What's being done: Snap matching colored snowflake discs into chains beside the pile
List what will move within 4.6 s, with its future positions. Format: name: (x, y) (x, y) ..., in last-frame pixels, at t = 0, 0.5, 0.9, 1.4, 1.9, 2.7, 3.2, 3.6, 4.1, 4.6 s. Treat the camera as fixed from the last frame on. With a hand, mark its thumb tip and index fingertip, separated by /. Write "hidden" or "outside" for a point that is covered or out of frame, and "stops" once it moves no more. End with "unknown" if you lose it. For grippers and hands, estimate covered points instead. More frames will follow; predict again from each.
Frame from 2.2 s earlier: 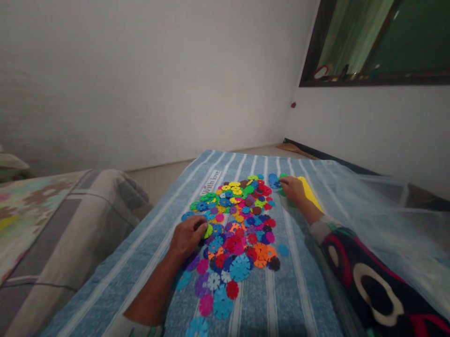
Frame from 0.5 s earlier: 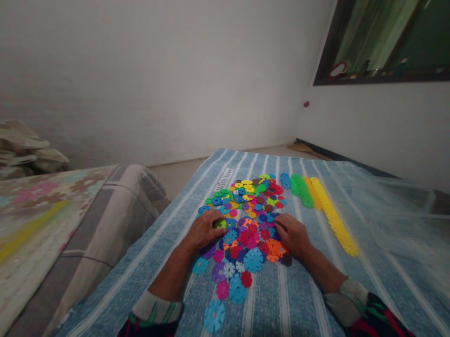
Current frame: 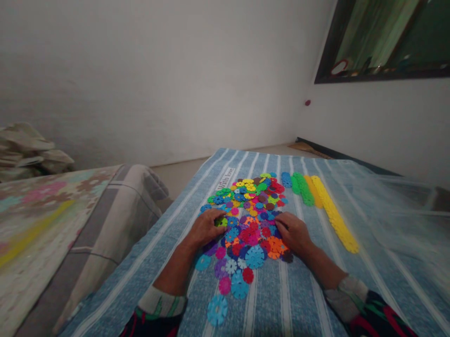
left hand: (226, 228)/(227, 217) (222, 220)/(221, 214) (225, 219)/(222, 217) (227, 218)/(223, 217) (229, 219)/(225, 217) (228, 219)/(224, 216) stops
right hand: (277, 221)/(272, 223) (276, 221)/(272, 223) (276, 220)/(271, 224) (274, 220)/(271, 224) (274, 220)/(270, 223) (258, 191)/(261, 184) (252, 186)/(259, 183) (254, 183)/(259, 183) (250, 182)/(256, 183) (243, 182)/(248, 186)

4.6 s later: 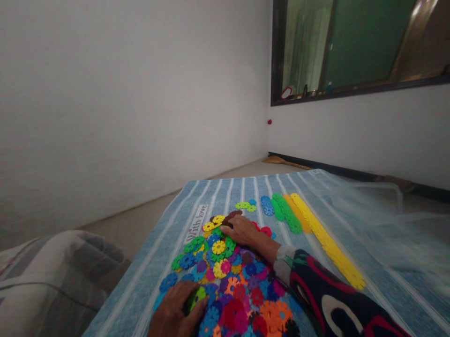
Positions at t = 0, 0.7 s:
right hand: (223, 225)/(230, 227) (256, 206)/(250, 206)

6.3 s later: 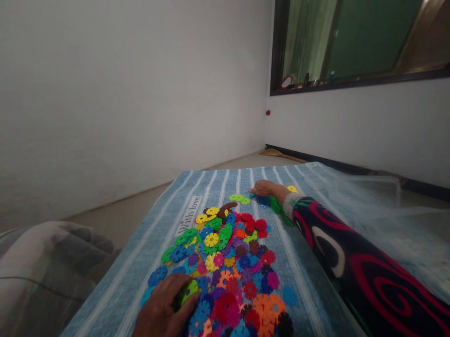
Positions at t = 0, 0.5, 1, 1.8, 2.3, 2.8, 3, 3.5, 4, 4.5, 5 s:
lime green snowflake disc: (190, 291) (189, 291) (189, 290) (194, 296) (195, 299) (196, 276) (204, 277) (195, 283) stops
small light blue snowflake disc: (290, 297) (290, 297) (290, 297) (290, 297) (290, 297) (290, 297) (290, 297) (290, 297) (290, 286) (290, 285) (287, 276)
left hand: (194, 290)/(192, 282) (195, 289)/(193, 281) (194, 291)/(191, 283) (201, 293)/(200, 282) (194, 295)/(200, 283) (197, 276)/(197, 268) (211, 274)/(211, 273) (260, 285)/(259, 281) (255, 289)/(258, 277) (247, 291)/(254, 280) (280, 282)/(279, 273)
right hand: (248, 192)/(257, 192) (248, 193)/(259, 194) (246, 190)/(249, 194) (290, 268)/(288, 277) (291, 269)/(291, 280) (289, 265)/(290, 275) (287, 275)/(289, 278) (286, 299)/(281, 282) (285, 293)/(285, 282) (288, 289)/(292, 290) (289, 279)/(290, 278)

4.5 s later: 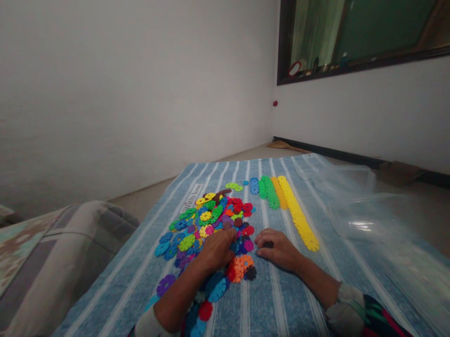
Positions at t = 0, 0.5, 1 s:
small light blue snowflake disc: (258, 250) (253, 242) (256, 246)
left hand: (226, 253)/(233, 246) (251, 248)/(251, 241) (254, 256)/(257, 246)
right hand: (257, 253)/(260, 254) (254, 244)/(258, 245) (254, 244)/(258, 242)

